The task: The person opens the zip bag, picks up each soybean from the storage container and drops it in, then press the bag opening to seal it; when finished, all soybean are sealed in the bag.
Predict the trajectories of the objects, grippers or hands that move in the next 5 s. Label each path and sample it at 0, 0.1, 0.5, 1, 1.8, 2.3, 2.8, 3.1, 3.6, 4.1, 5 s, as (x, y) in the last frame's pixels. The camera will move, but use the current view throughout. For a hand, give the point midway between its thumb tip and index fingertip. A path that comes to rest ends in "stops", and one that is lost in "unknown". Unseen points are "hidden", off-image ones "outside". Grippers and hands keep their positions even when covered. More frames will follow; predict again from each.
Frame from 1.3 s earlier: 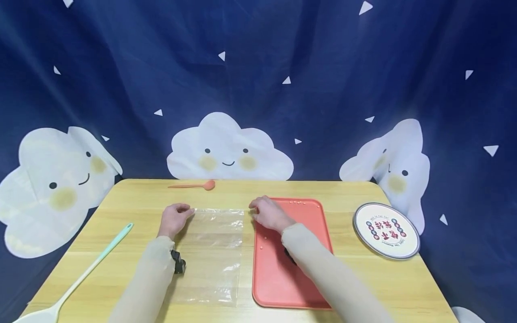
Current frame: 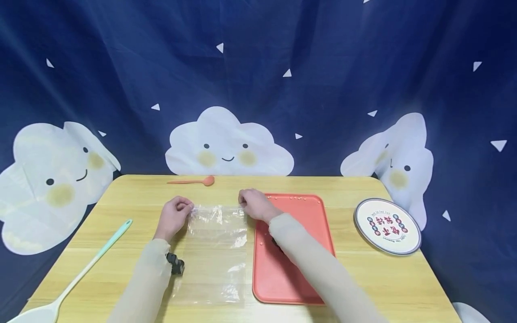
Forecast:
clear plastic zip bag: (212, 252) (214, 252) (221, 250) (224, 248) (224, 257) (225, 254) (232, 251) (233, 249) (236, 246) (237, 249) (241, 246)
left hand: (188, 205) (188, 205) (192, 205) (202, 214) (206, 221) (210, 209) (239, 223) (233, 220) (229, 214) (232, 218) (234, 227)
right hand: (241, 206) (241, 204) (250, 204) (261, 214) (250, 225) (248, 221) (246, 222) (247, 220) (245, 213) (242, 219) (247, 208)

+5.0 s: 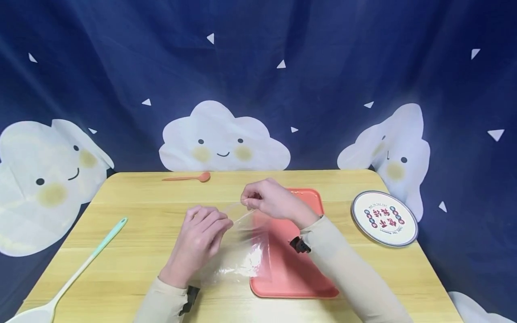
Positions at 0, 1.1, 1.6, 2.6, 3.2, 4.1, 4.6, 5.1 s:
clear plastic zip bag: (236, 244) (244, 233) (240, 237) (232, 243) (212, 241) stops
small yellow soybean: (288, 240) (288, 240) (288, 240) (288, 240) (288, 240) (288, 240) (288, 239) (273, 220)
left hand: (228, 225) (232, 244) (233, 238) (199, 223) (172, 218) (176, 221) stops
right hand: (242, 204) (253, 188) (248, 196) (241, 208) (264, 204) (287, 240) (287, 241) (272, 223)

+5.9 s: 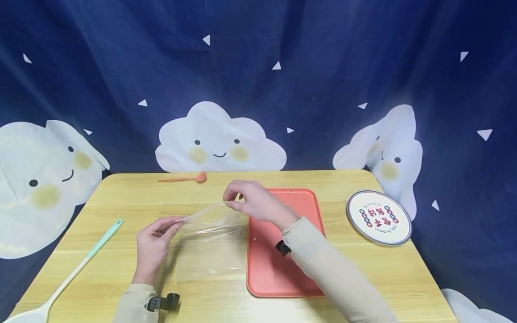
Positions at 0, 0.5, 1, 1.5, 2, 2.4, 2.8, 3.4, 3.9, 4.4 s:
small yellow soybean: (225, 203) (215, 210) hidden hidden hidden hidden hidden hidden hidden hidden
small yellow soybean: (259, 229) (259, 229) (259, 229) (259, 229) (259, 229) (258, 227) (258, 226) (246, 208) (220, 210) hidden
right hand: (224, 203) (213, 211) (220, 208) (255, 214) (255, 230) (256, 230) (257, 229) (244, 209) (217, 211) (221, 209)

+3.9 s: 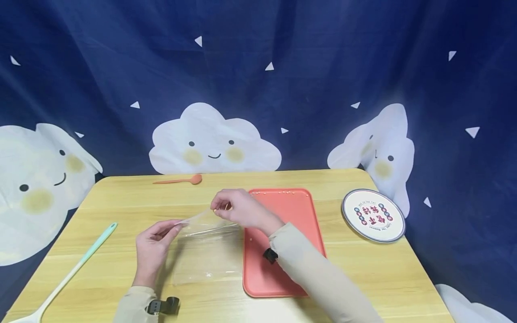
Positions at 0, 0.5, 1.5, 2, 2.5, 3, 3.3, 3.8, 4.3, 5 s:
small yellow soybean: (250, 240) (250, 240) (250, 240) (250, 240) (250, 237) (252, 225) (238, 214) (220, 215) (215, 220) hidden
right hand: (212, 213) (216, 210) (254, 235) (248, 243) (252, 240) (250, 227) (236, 215) (218, 214) (213, 219) (278, 195)

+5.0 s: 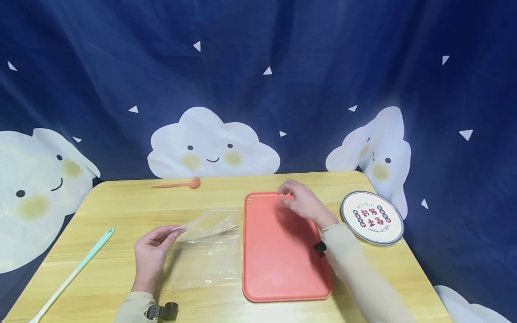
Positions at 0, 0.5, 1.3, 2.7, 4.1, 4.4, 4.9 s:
small yellow soybean: hidden (304, 197) (302, 196) (295, 198) (213, 215) (208, 221) hidden
right hand: (277, 198) (303, 199) (303, 199) (293, 199) (212, 217) (208, 223) (227, 208)

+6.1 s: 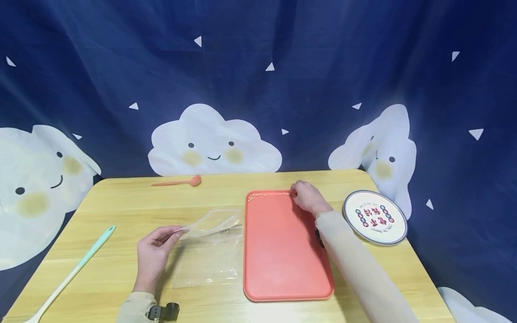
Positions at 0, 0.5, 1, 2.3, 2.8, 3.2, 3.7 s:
small yellow soybean: (292, 194) (292, 194) (294, 193) (215, 216) (209, 221) hidden hidden
right hand: (292, 196) (294, 197) (295, 196) (214, 218) (208, 222) (242, 200) (282, 190)

